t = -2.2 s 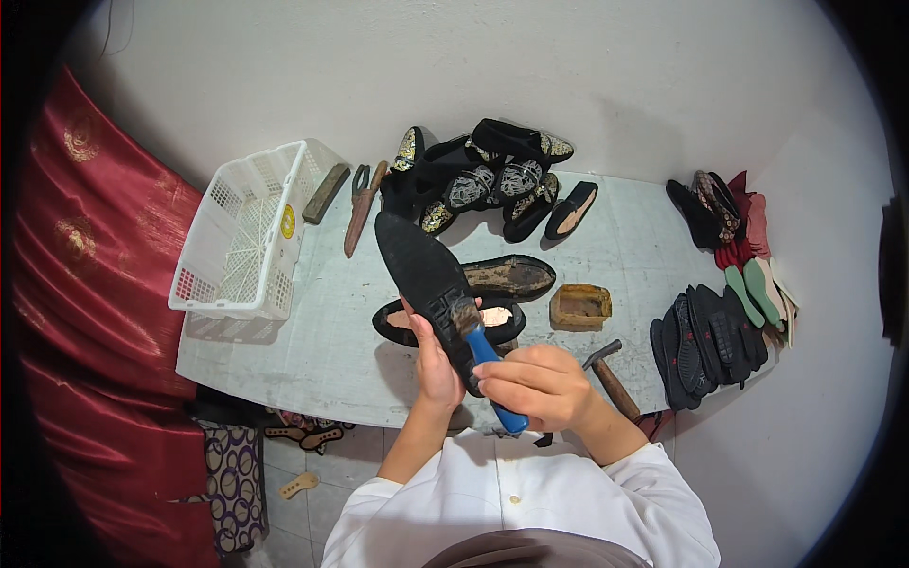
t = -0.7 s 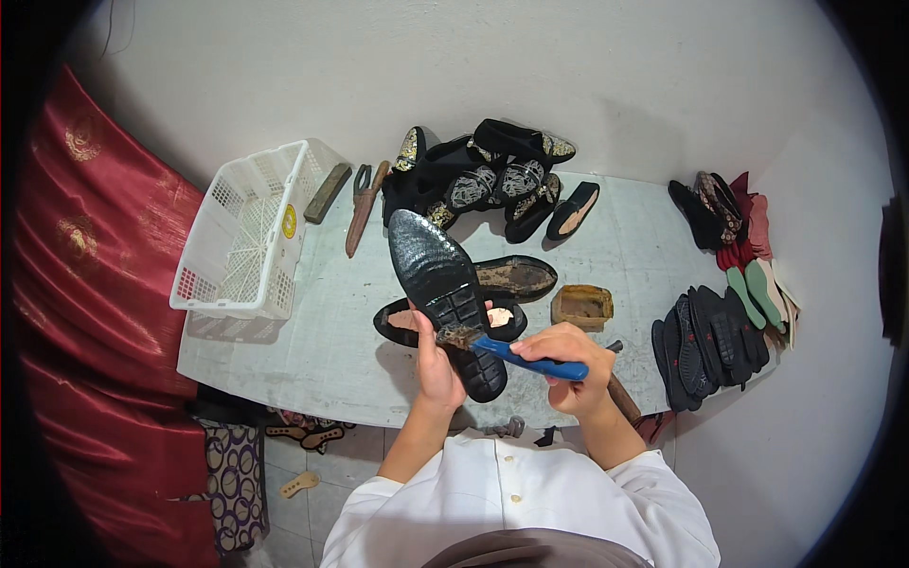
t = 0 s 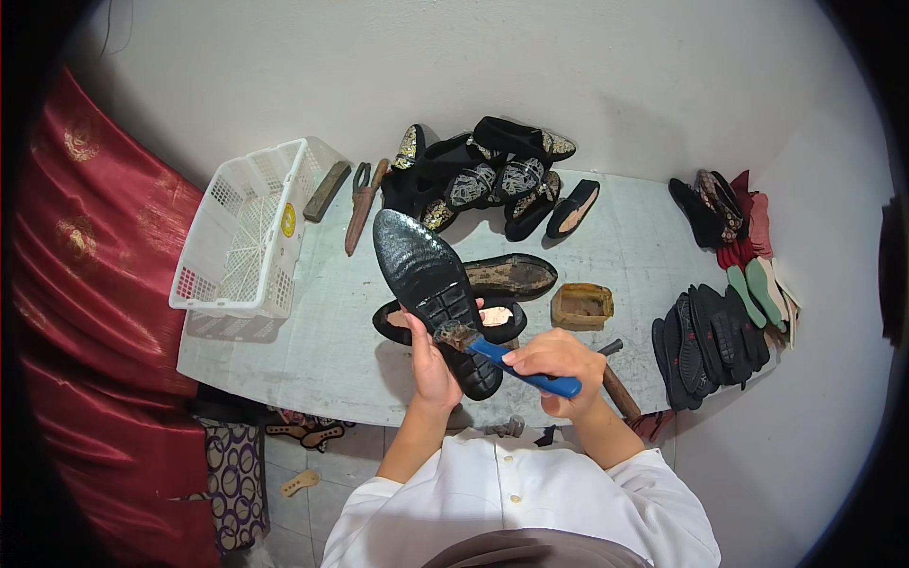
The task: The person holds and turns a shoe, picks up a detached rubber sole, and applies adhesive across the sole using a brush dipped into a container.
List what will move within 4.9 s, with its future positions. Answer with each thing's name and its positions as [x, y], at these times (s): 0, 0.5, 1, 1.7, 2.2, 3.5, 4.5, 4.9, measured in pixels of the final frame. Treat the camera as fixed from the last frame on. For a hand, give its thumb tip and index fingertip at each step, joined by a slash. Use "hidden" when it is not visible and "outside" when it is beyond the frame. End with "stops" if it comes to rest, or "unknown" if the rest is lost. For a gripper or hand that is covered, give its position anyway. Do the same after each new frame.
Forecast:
black rubber sole with red logo: [438, 301] [444, 302] [426, 299] [399, 304] [405, 316] [470, 370] [433, 286] [442, 308]
blue-handled glue brush: [508, 359] [537, 337] [520, 373] [594, 346] [611, 303] [595, 319] stops
left hand: [403, 316]/[449, 290] [405, 313]/[459, 290] [386, 313]/[434, 284] [359, 313]/[405, 284] [363, 327]/[409, 296] [432, 385]/[453, 333] [351, 294]/[340, 273] [379, 307]/[373, 291]
right hand: [534, 396]/[519, 370] [579, 351]/[556, 345] [530, 406]/[523, 395] [624, 361]/[611, 350] [624, 311]/[617, 295] [554, 431]/[553, 399] [537, 281]/[528, 277] [528, 296]/[522, 295]

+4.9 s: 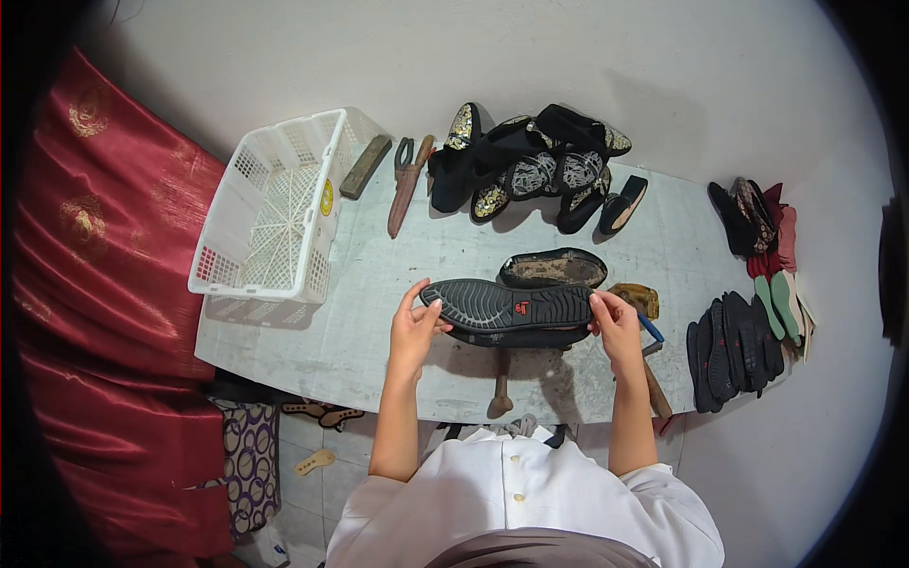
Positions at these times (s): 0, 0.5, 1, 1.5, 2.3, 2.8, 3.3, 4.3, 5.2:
black rubber sole with red logo: [506, 305] [509, 315] [510, 315] [511, 317] [515, 322] [517, 319] [513, 316] [504, 321] [503, 316]
left hand: [438, 302]/[428, 282] [443, 311]/[434, 295] [445, 314]/[439, 298] [442, 309]/[446, 297] [445, 313]/[449, 298] [440, 301]/[448, 295] [440, 310]/[455, 302] [486, 335]/[481, 317] [441, 307]/[448, 286]
right hand: [593, 298]/[584, 296] [593, 308]/[588, 311] [593, 314]/[593, 304] [590, 308]/[575, 299] [595, 314]/[578, 305] [585, 309]/[574, 302] [583, 309]/[569, 299] [560, 315]/[566, 281] [523, 343]/[526, 302]

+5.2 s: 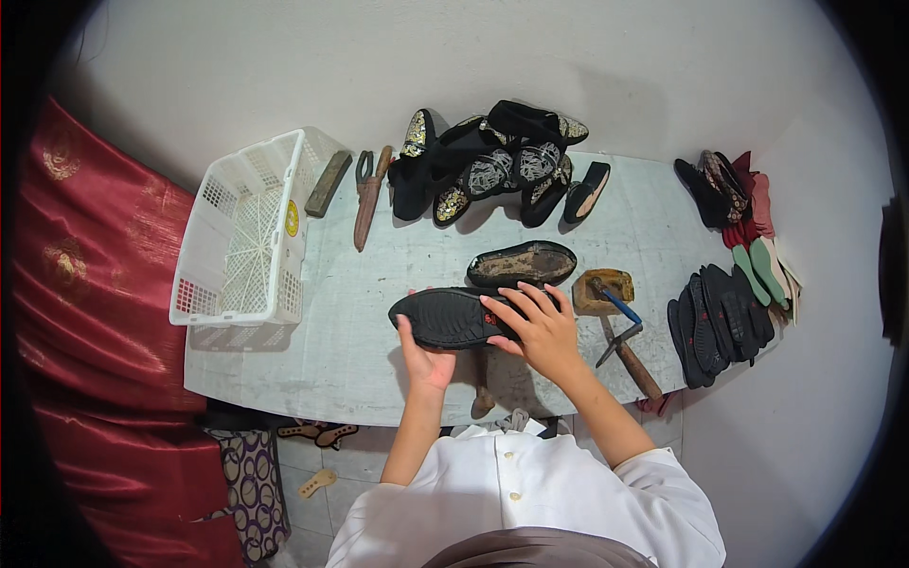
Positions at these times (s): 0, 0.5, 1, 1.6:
black shoe with pale underside: [472, 338] [469, 295] [475, 296] [468, 300]
left hand: [409, 314]/[415, 293] [412, 316]/[410, 292] [431, 329]/[405, 298] [421, 330]/[418, 308]
right hand: [493, 341]/[491, 299] [501, 345]/[527, 282] [546, 306]/[532, 296] [523, 320]/[531, 281]

